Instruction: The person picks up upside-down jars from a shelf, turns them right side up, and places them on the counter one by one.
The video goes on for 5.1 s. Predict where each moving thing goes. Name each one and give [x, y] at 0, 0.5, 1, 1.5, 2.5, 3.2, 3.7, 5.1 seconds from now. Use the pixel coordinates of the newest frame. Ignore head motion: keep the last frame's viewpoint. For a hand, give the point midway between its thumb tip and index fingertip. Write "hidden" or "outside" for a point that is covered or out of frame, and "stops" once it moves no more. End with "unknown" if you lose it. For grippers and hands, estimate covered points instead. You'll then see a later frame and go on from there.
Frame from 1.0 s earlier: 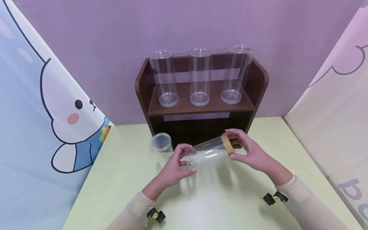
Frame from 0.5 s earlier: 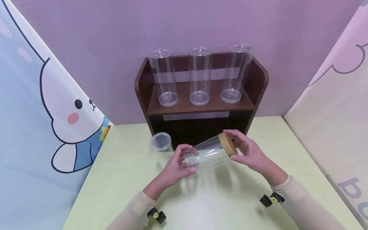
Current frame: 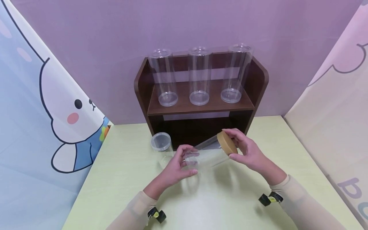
clear jar with tan lid: [209, 153] [212, 155] [212, 155] [213, 157] [199, 153] [191, 150] [190, 152] [188, 152]
left hand: [194, 160] [201, 165] [203, 165] [199, 162] [179, 159] [168, 156] [165, 155] [164, 155]
right hand: [225, 143] [221, 143] [219, 142] [216, 144] [196, 144] [187, 142] [186, 144] [184, 144]

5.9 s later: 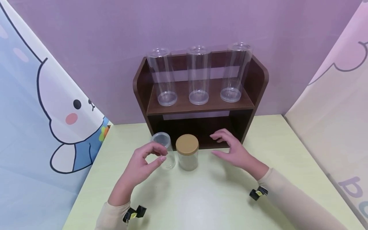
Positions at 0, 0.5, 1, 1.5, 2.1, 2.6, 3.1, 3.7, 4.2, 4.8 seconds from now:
left hand: [164, 155] [163, 154] [162, 154] [163, 154] [162, 153] [160, 151] [159, 142] [164, 98] [162, 83] [161, 78]
right hand: [210, 145] [231, 143] [246, 136] [258, 115] [252, 102] stops

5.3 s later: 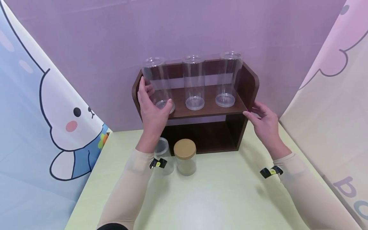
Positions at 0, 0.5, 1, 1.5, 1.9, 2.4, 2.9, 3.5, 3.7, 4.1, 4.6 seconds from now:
clear jar with clear lid: [159, 86] [164, 96] [175, 114] [184, 128] [191, 136] [197, 142] [197, 147] [200, 151] [202, 154] [204, 157] [203, 158]
left hand: [156, 88] [161, 99] [171, 117] [180, 130] [187, 139] [192, 146] [193, 150] [195, 154] [196, 157] [198, 159] [198, 161]
right hand: [245, 107] [245, 107] [245, 107] [245, 107] [245, 107] [246, 108] [250, 108] [234, 122] [219, 130] [207, 137] [205, 143]

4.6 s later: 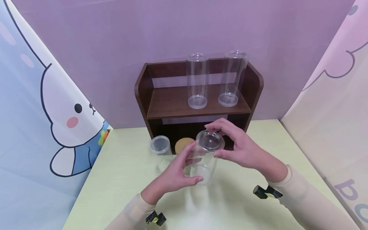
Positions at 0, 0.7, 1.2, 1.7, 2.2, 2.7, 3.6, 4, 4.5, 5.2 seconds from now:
clear jar with clear lid: [206, 158] [206, 156] [208, 148] [209, 143] [205, 144] [202, 149] [201, 152] [199, 153] [199, 153] [202, 155]
left hand: [200, 160] [199, 160] [196, 163] [193, 160] [185, 155] [178, 151] [176, 150] [178, 144] [185, 140] [194, 142]
right hand: [208, 143] [210, 142] [220, 129] [224, 124] [226, 129] [228, 143] [224, 154] [221, 159] [217, 165] [214, 166]

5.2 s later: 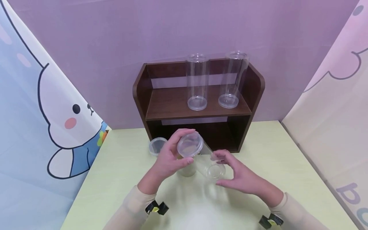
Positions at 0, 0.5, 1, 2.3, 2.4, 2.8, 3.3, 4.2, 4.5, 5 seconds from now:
clear jar with clear lid: [202, 157] [202, 158] [204, 159] [208, 160] [209, 159] [211, 158] [214, 155] [211, 150] [210, 150] [209, 152]
left hand: [194, 144] [200, 149] [202, 150] [193, 151] [190, 150] [169, 141] [151, 139] [141, 143] stops
right hand: [214, 168] [211, 164] [207, 167] [211, 166] [212, 165] [214, 165] [216, 161] [213, 154] [212, 153] [211, 158]

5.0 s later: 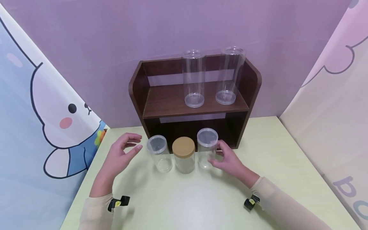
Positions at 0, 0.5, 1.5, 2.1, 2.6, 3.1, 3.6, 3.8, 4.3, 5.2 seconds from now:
left hand: [140, 142] [140, 142] [140, 143] [141, 143] [141, 144] [142, 144] [145, 145] [145, 144] [152, 131] [183, 91]
right hand: [209, 154] [208, 157] [209, 156] [229, 144] [248, 123] [245, 117] stops

